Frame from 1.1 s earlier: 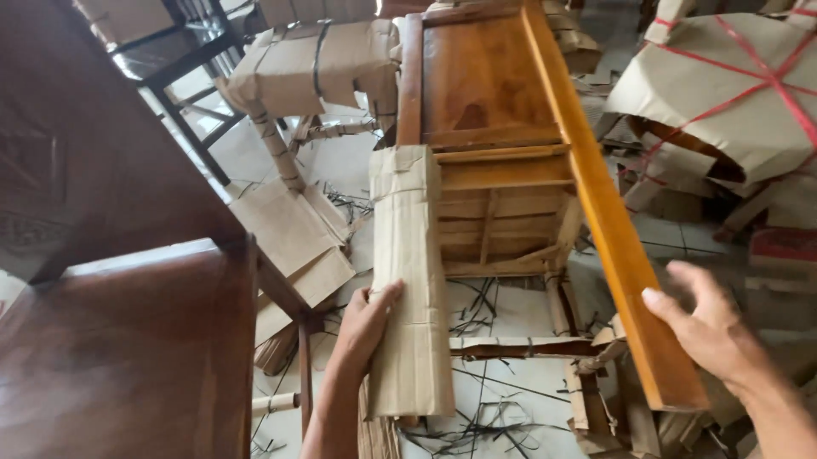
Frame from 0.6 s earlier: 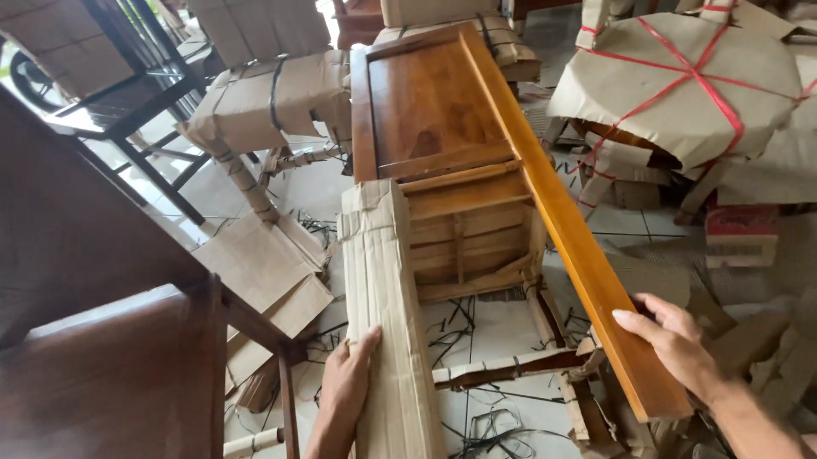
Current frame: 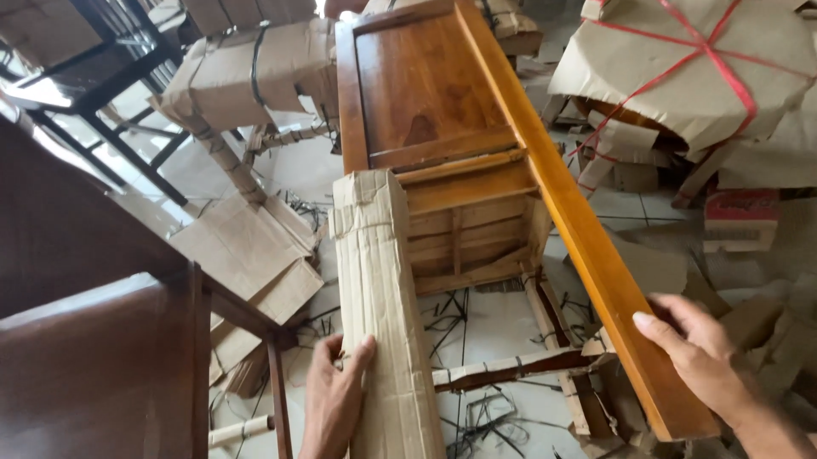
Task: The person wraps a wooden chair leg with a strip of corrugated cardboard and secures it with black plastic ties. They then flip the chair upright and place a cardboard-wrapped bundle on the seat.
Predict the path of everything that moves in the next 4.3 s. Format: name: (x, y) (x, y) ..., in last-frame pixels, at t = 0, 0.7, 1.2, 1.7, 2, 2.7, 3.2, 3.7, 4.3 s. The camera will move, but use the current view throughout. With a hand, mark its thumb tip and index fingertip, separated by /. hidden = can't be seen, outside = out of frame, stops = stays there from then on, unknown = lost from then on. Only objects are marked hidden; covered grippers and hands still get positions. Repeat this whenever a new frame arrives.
corrugated cardboard strip: (383, 319) (381, 331) (374, 327) (378, 331) (380, 332) (360, 327) (369, 324) stops
left hand: (367, 338)/(360, 342) (340, 325)/(345, 343) (330, 322)/(341, 327) (346, 327)/(354, 329) (346, 327)/(349, 325) (331, 355)/(313, 333) (360, 349)/(348, 348) (373, 346)/(344, 332) (362, 353)/(359, 385)
right hand: (645, 319)/(634, 304) (432, 385)/(411, 386) (414, 362)/(406, 346) (430, 371)/(414, 349) (414, 357)/(408, 337) (383, 364)/(384, 334) (402, 385)/(403, 364) (389, 431)/(410, 370) (376, 456)/(409, 386)

